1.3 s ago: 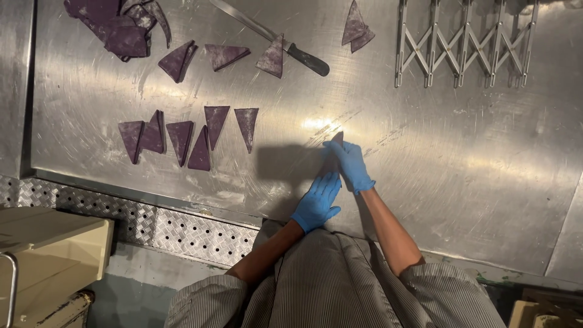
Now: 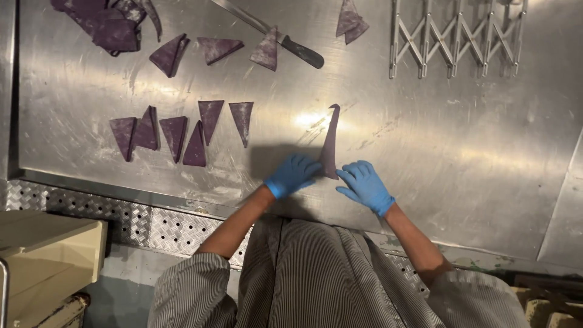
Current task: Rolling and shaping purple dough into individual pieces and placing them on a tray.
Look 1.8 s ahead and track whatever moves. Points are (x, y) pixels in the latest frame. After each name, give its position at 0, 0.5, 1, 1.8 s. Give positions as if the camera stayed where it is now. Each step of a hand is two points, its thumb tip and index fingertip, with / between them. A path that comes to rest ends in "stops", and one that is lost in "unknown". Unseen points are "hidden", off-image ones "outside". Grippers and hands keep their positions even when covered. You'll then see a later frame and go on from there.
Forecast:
right hand: (337, 188)/(339, 170) (333, 180)/(334, 173) (329, 172)/(331, 169) (327, 179)/(333, 171)

